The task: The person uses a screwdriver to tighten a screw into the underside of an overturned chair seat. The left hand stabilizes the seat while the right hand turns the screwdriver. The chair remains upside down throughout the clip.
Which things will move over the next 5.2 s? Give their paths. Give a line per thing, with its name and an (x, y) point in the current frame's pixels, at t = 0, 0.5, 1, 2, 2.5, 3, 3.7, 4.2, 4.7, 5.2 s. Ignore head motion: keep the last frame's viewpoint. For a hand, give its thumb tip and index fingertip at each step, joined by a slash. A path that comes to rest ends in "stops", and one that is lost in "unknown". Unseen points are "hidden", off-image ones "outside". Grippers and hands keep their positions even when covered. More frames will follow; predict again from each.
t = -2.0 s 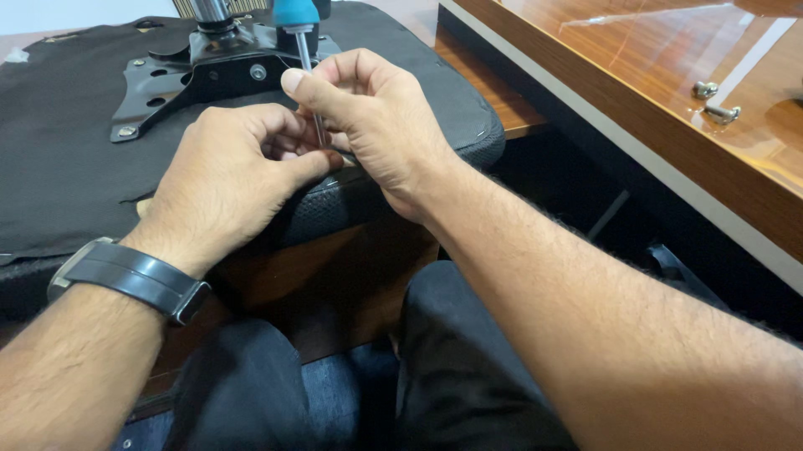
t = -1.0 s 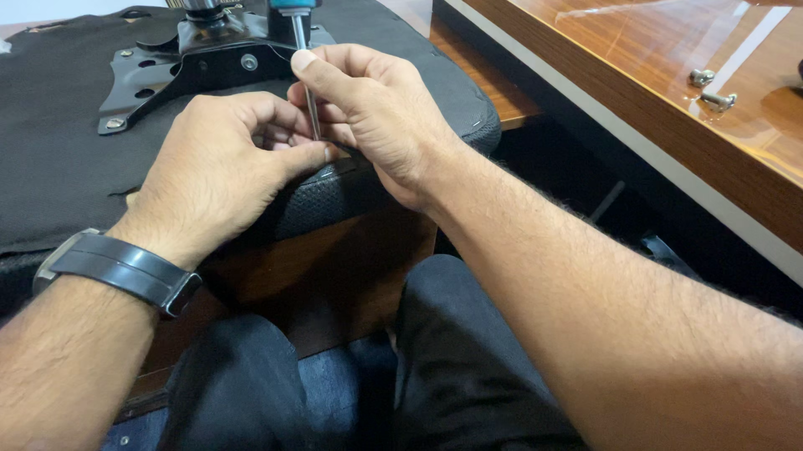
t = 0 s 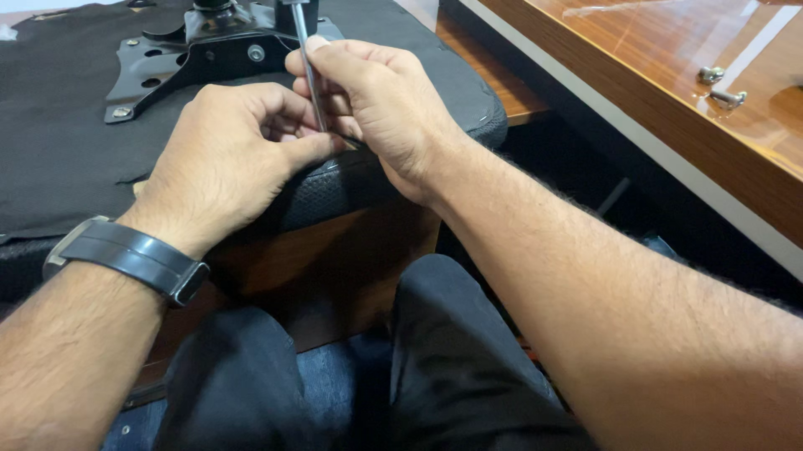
teal-handled screwdriver: (301, 26) (290, 31) (292, 33) (296, 35) (297, 34) (296, 33) (286, 36) (291, 33) (294, 30) (300, 25)
right hand: (313, 48)/(293, 78) (291, 71)/(297, 80) (301, 63)/(289, 89) (292, 79)/(308, 91) (304, 61)/(284, 82) (302, 62)/(291, 83) (291, 73)/(299, 64) (292, 66)/(304, 85) (292, 61)/(293, 74) (299, 51)/(285, 84)

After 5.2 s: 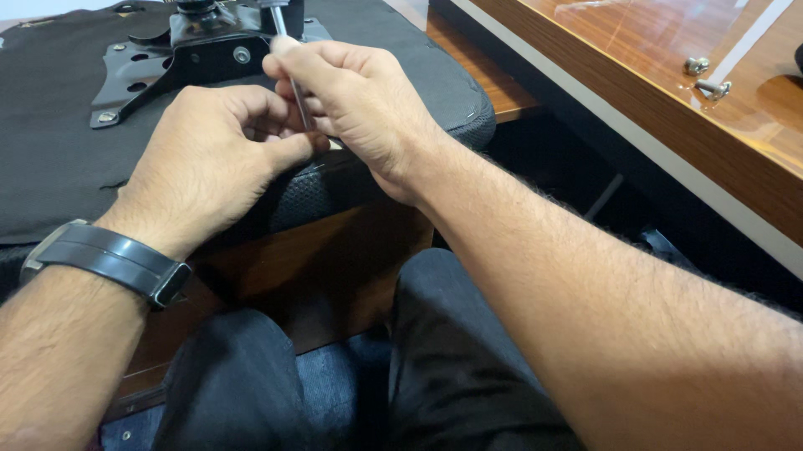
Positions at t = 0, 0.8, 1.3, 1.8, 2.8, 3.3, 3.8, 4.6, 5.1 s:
teal-handled screwdriver: (280, 26) (281, 28) (276, 28) (275, 28) (271, 34) (288, 27) (319, 26) (261, 41) (279, 34)
left hand: (307, 142)/(294, 138) (310, 143)/(296, 140) (314, 144)/(298, 143) (310, 145)/(295, 149) (313, 143)/(299, 143) (312, 143)/(304, 141) (314, 143)/(312, 136) (313, 138)/(309, 143) (318, 137)/(311, 131)
right hand: (279, 52)/(268, 86) (274, 72)/(277, 68) (285, 59)/(271, 82) (279, 74)/(288, 77) (283, 72)/(275, 88) (283, 64)/(279, 83) (307, 40)/(274, 65) (281, 69)/(259, 87) (296, 56)/(273, 53)

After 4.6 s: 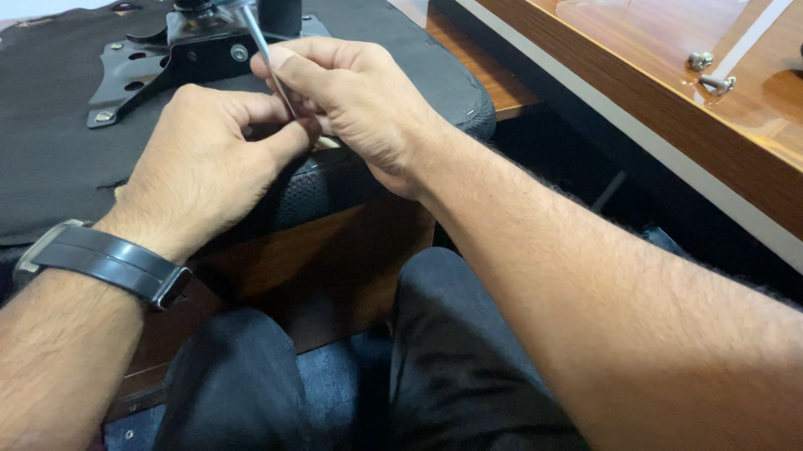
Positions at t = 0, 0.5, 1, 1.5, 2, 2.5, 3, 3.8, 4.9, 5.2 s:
teal-handled screwdriver: (256, 30) (275, 22) (298, 25) (272, 25) (271, 31) (275, 24) (271, 32) (287, 35) (276, 29) (281, 28)
right hand: (277, 59)/(256, 79) (293, 46)/(269, 43) (277, 63)/(303, 70) (274, 61)/(284, 87) (268, 64)/(288, 88) (282, 50)/(273, 81) (273, 73)/(287, 79) (284, 67)/(303, 64) (284, 52)/(269, 75) (275, 66)/(289, 67)

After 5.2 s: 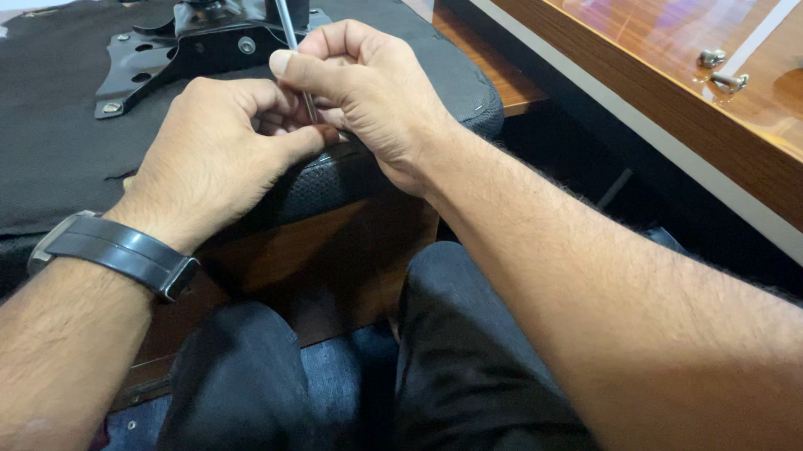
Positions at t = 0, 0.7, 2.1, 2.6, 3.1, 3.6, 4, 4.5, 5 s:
teal-handled screwdriver: (286, 21) (293, 13) (278, 15) (279, 22) (267, 22) (265, 19) (271, 15) (278, 19) (291, 15)
left hand: (321, 136)/(299, 140) (322, 134)/(308, 132) (319, 126)/(306, 135) (325, 125)/(317, 128) (321, 129)/(306, 133) (320, 129)/(314, 130) (317, 131)/(313, 127) (324, 133)/(306, 134) (320, 132)/(307, 136)
right hand: (280, 60)/(294, 62) (283, 43)/(276, 66) (292, 49)/(269, 58) (272, 67)/(287, 75) (273, 65)/(281, 77) (288, 48)/(270, 73) (276, 46)/(279, 76) (279, 52)/(286, 60) (295, 39)/(273, 58)

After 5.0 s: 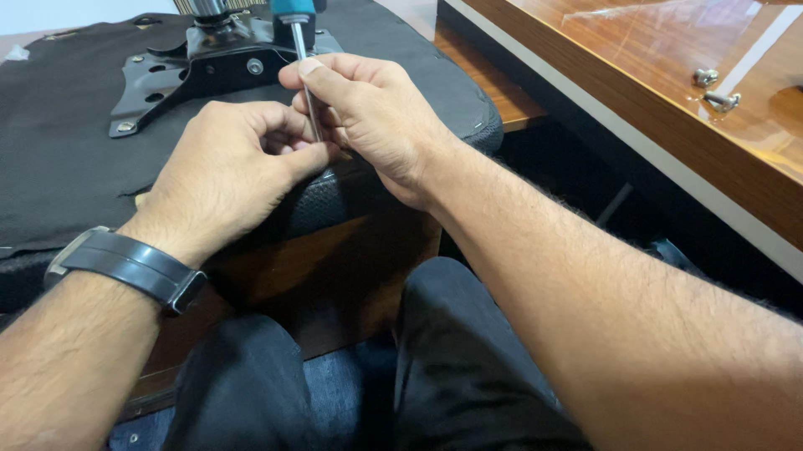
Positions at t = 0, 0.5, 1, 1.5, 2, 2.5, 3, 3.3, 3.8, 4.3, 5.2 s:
teal-handled screwdriver: (300, 44) (292, 45) (296, 45) (284, 45) (283, 42) (322, 45) (319, 49) (308, 43) (306, 48) (289, 49) (285, 54)
left hand: (325, 152)/(313, 155) (323, 153)/(308, 154) (325, 155)/(306, 156) (319, 151)/(310, 152) (326, 156)/(312, 156) (325, 154)/(325, 143) (330, 155)/(312, 152) (319, 151)/(313, 153) (330, 149)/(310, 156) (322, 150)/(318, 158) (336, 160)/(323, 156)
right hand: (303, 67)/(282, 83) (292, 77)/(292, 98) (295, 80)/(303, 91) (301, 70)/(285, 100) (287, 81)/(290, 101) (315, 61)/(289, 69) (291, 85)/(319, 94) (298, 76)/(287, 98) (295, 82)/(309, 99) (305, 74)/(278, 87) (293, 82)/(268, 90)

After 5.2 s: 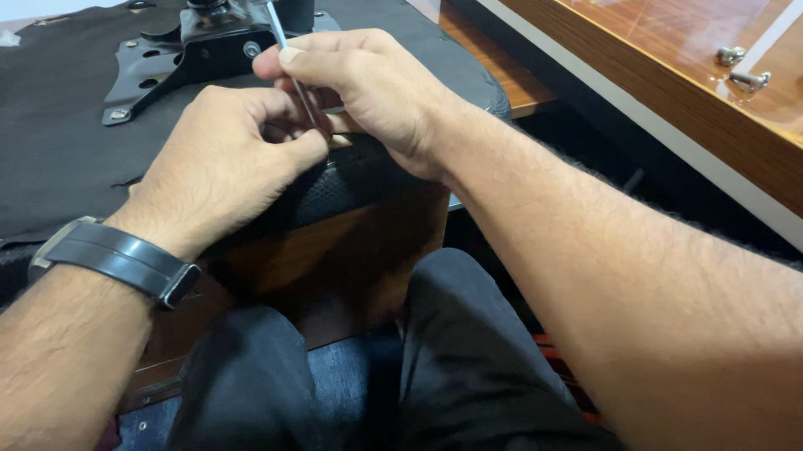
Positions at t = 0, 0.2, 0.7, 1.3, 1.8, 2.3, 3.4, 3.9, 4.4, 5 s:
teal-handled screwdriver: (276, 25) (283, 25) (280, 23) (282, 21) (289, 21) (286, 16) (295, 16) (284, 13) stops
left hand: (334, 139)/(321, 137) (332, 134)/(320, 136) (328, 133)/(324, 127) (326, 134)/(318, 131) (330, 136)/(303, 141) (327, 137)/(305, 140) (329, 140)/(308, 142) (330, 136)/(308, 144) (327, 138)/(305, 141) (327, 135)/(312, 133)
right hand: (285, 54)/(260, 65) (298, 61)/(278, 73) (280, 67)/(294, 83) (282, 54)/(294, 74) (283, 60)/(299, 55) (291, 45)/(288, 68) (293, 50)/(302, 52) (283, 48)/(285, 48) (292, 46)/(283, 65) (277, 48)/(283, 67)

